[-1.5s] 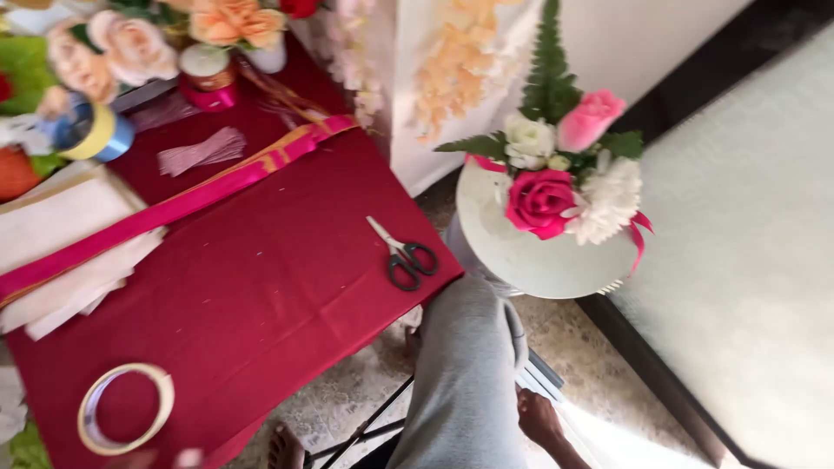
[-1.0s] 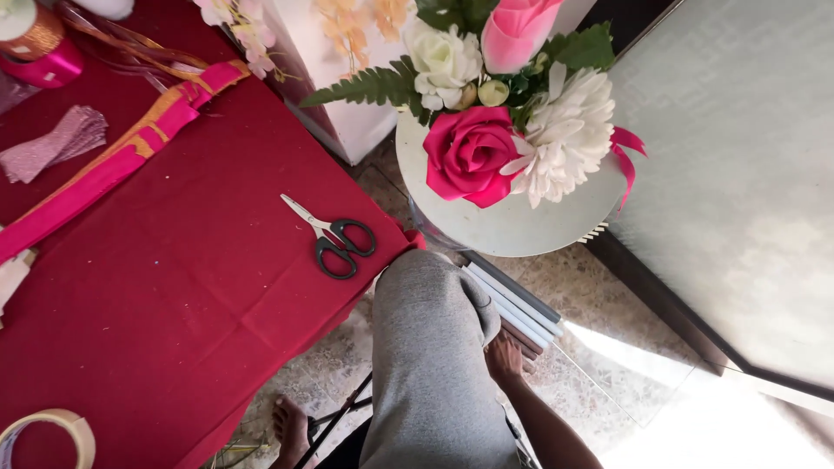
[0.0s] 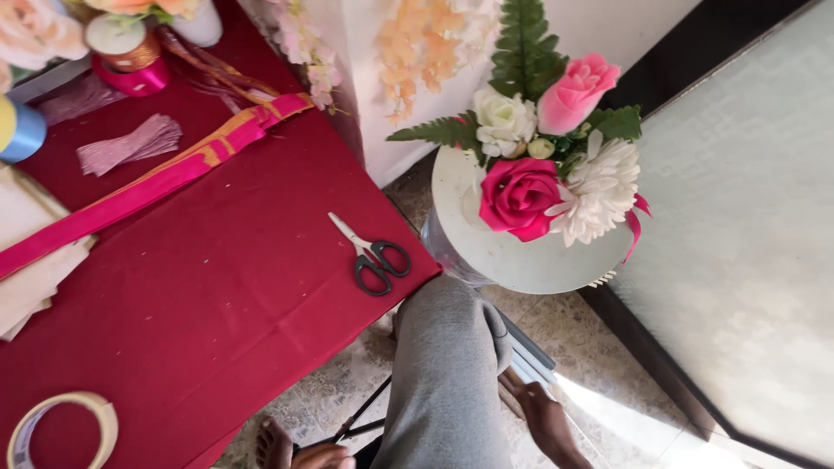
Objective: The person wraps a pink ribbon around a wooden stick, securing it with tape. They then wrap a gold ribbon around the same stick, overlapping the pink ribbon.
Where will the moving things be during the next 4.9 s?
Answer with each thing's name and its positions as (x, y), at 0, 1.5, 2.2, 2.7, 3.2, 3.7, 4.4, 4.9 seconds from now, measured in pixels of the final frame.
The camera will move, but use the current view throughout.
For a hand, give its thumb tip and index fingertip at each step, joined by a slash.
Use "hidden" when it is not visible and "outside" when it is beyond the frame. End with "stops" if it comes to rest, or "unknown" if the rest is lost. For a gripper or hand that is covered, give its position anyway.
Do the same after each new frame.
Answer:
wooden stick: (513, 387) outside outside outside outside outside (48, 434) (43, 440)
pink satin ribbon: (137, 195) (137, 195) (132, 201) (81, 75) (160, 221) (224, 341) (226, 356) (229, 355)
left hand: (350, 461)/(350, 453) outside outside outside outside outside/(17, 399) outside/(91, 322) outside/(90, 331)
right hand: (518, 387)/(521, 399) outside outside outside (45, 464)/(77, 441) (90, 360)/(83, 352) (67, 342)/(85, 346) (82, 333)/(98, 342)

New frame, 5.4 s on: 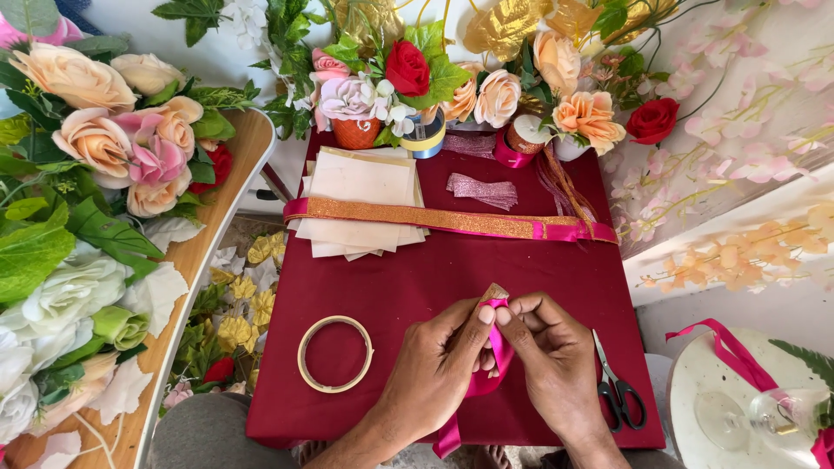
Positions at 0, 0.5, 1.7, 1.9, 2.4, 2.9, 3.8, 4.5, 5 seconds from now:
wooden stick: (459, 369) (459, 370) (456, 372) (456, 372) (430, 376) (452, 384) (464, 392) (462, 403) (405, 367)
pink satin ribbon: (485, 382) (483, 384) (482, 385) (483, 385) (459, 377) (490, 396) (499, 404) (487, 401) (465, 376)
small piece of tape: hidden hidden hidden hidden hidden hidden outside outside (499, 310)
left hand: (492, 313)/(512, 322) (493, 312)/(512, 325) (493, 313)/(511, 334) (493, 312)/(504, 342) (474, 317)/(491, 330) (493, 323)/(504, 338) (505, 331)/(519, 352) (523, 358)/(543, 365) (485, 323)/(506, 328)
right hand: (496, 313)/(500, 328) (497, 316)/(497, 328) (496, 316)/(494, 326) (494, 316)/(494, 328) (523, 363)/(536, 340) outside outside outside (506, 309)/(493, 306)

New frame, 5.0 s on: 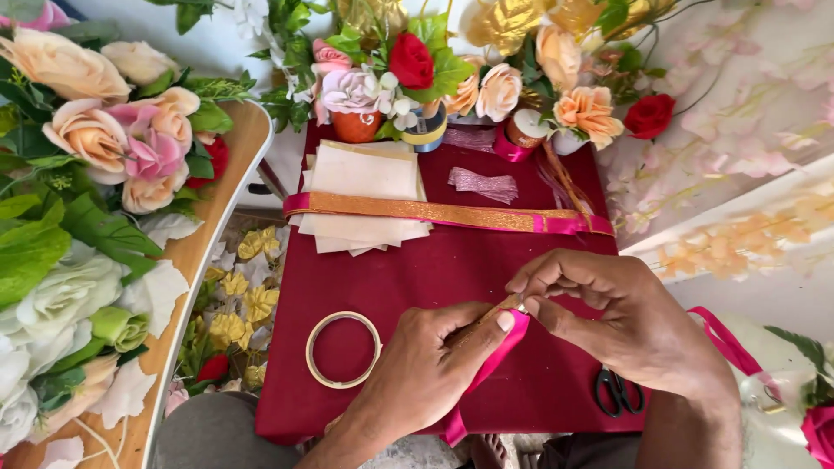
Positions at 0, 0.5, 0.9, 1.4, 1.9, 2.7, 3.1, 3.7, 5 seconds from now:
wooden stick: (427, 365) (425, 358) (420, 359) (416, 359) (416, 358) (418, 358) (419, 359) (430, 351) (449, 379)
pink satin ribbon: (482, 371) (487, 354) (486, 351) (484, 347) (484, 345) (505, 318) (509, 320) (471, 365) (513, 371)
small piece of tape: (521, 307) (517, 302) (514, 302) (509, 301) (503, 301) (509, 295) (514, 301) (491, 275) hidden
left hand: (510, 320)/(525, 324) (508, 312)/(490, 353) (508, 311)/(482, 357) (501, 310)/(491, 349) (500, 307)/(482, 348) (499, 311)/(494, 330) (504, 318)/(513, 320) (488, 295)/(462, 341) (483, 279)/(471, 346)
right hand: (529, 307)/(514, 304) (522, 309)/(514, 305) (518, 308)/(509, 305) (512, 311)/(513, 304) (504, 310)/(512, 305) (507, 281)/(502, 304) (513, 293)/(522, 303) (512, 314)/(491, 288) (493, 320)/(494, 330)

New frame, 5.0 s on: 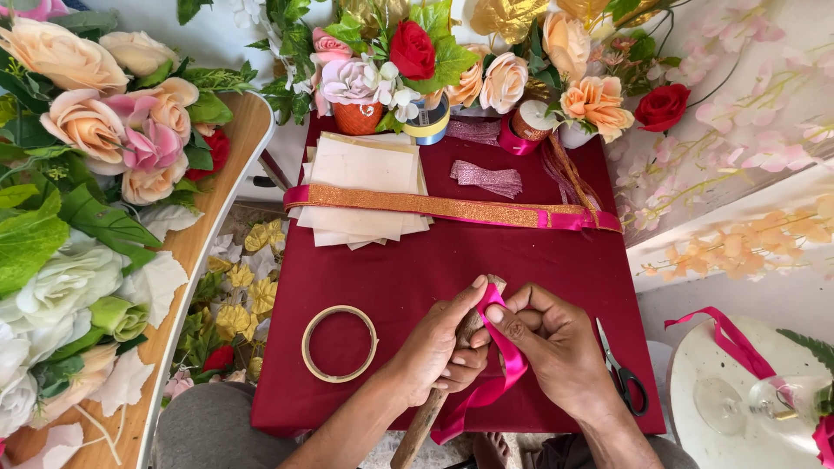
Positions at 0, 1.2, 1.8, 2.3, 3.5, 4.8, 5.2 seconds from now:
wooden stick: (446, 375) (460, 356) (458, 358) (460, 366) (462, 344) stops
pink satin ribbon: (512, 369) (523, 358) stops
right hand: (492, 317)/(494, 326) (503, 309)/(491, 293) (503, 306)/(503, 316) (501, 313)/(501, 324) (495, 307)/(485, 316) (498, 304)/(492, 320) (498, 306)/(496, 322)

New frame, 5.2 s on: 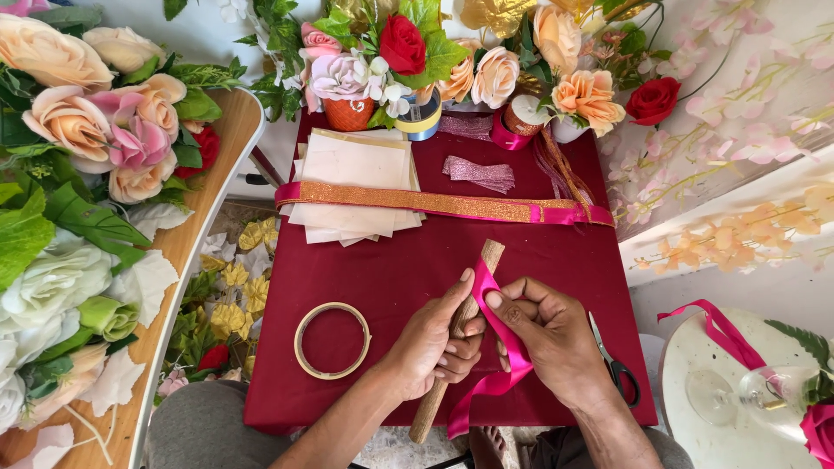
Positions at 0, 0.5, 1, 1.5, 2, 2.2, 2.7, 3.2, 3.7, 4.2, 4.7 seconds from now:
wooden stick: (456, 341) (456, 348) (455, 355) (467, 335) (460, 329) (460, 330) (460, 335) (461, 339) (470, 331) (467, 327) (461, 320)
pink satin ribbon: (515, 349) (514, 352) (516, 355) (520, 349) (512, 344) (512, 344) (512, 344) (513, 346) (520, 343) (513, 340) (508, 333)
small piece of tape: hidden hidden hidden (520, 252) (499, 234) (499, 234) (499, 236) (499, 238) (510, 238) (503, 233) hidden
left hand: (471, 270)/(462, 332) (469, 272)/(460, 337) (470, 280)/(454, 344) (484, 287)/(475, 346) (469, 272)/(462, 330) (470, 273)/(464, 331) (469, 270)/(461, 335) (469, 276)/(457, 341) (478, 277)/(474, 347) (476, 281)/(463, 341) (467, 266)/(455, 329)
right hand: (491, 301)/(489, 317) (490, 304)/(493, 321) (487, 312)/(472, 310) (498, 300)/(493, 304) (491, 300)/(485, 314) (492, 300)/(481, 312) (488, 301)/(484, 315) (490, 306)/(491, 305) (495, 301)/(480, 302) (491, 300)/(479, 297) (490, 299)/(486, 311)

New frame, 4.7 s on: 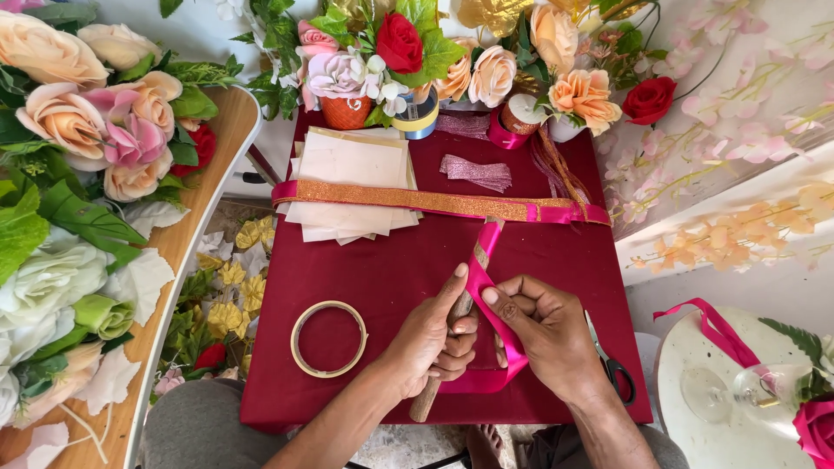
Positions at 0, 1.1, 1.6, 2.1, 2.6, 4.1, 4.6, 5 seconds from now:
wooden stick: (457, 319) (458, 323) (458, 328) (477, 316) (463, 309) (464, 321) (480, 303) (476, 302)
left hand: (463, 265)/(452, 328) (462, 270)/(448, 335) (463, 275)/(444, 339) (482, 286)/(482, 349) (467, 272)/(452, 330) (463, 280)/(447, 341) (480, 282)/(470, 345) (475, 279)/(458, 337)
right hand: (487, 298)/(483, 310) (483, 303)/(479, 314) (483, 306)/(484, 301) (494, 299)/(481, 296) (487, 300)/(481, 308) (482, 312)/(468, 292) (495, 298)/(483, 296) (490, 302)/(478, 288)

